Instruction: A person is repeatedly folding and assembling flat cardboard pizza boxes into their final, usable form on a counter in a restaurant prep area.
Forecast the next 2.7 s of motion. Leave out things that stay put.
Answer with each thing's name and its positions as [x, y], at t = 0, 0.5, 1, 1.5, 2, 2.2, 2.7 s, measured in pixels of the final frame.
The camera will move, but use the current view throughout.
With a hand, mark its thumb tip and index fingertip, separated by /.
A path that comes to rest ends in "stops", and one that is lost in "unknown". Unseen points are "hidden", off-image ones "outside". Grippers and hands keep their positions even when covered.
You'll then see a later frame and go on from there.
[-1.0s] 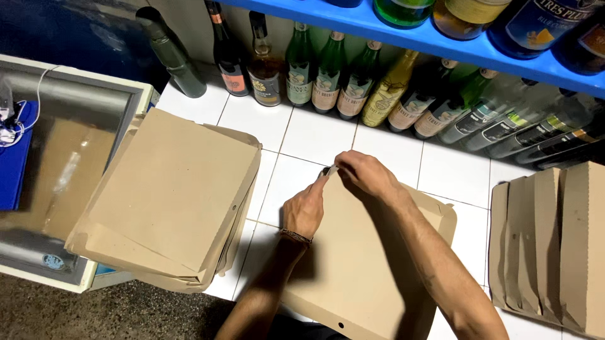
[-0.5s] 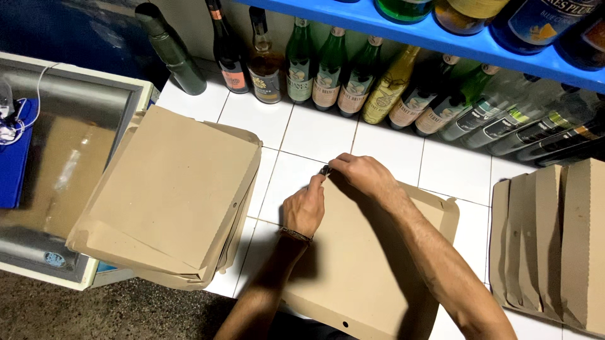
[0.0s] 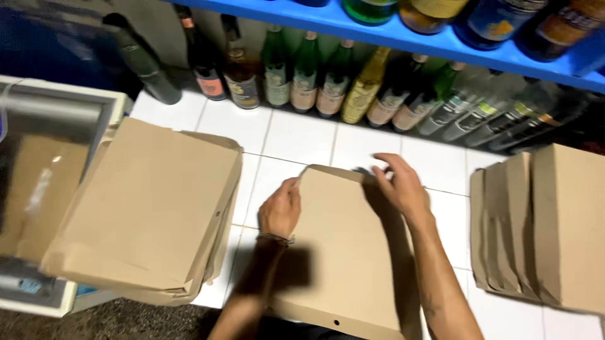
left hand: [295, 191]/[296, 180] [298, 196]/[294, 181] [381, 191]/[391, 180] [381, 188]/[388, 188] [390, 196]/[403, 198] [392, 196]/[404, 199] [369, 206]/[375, 192]
right hand: [376, 171]/[375, 157] [415, 208]/[423, 196] [422, 205]/[420, 194] [432, 198]/[425, 192] [429, 201]/[422, 197] [424, 200]/[418, 195] [410, 212]/[411, 201]

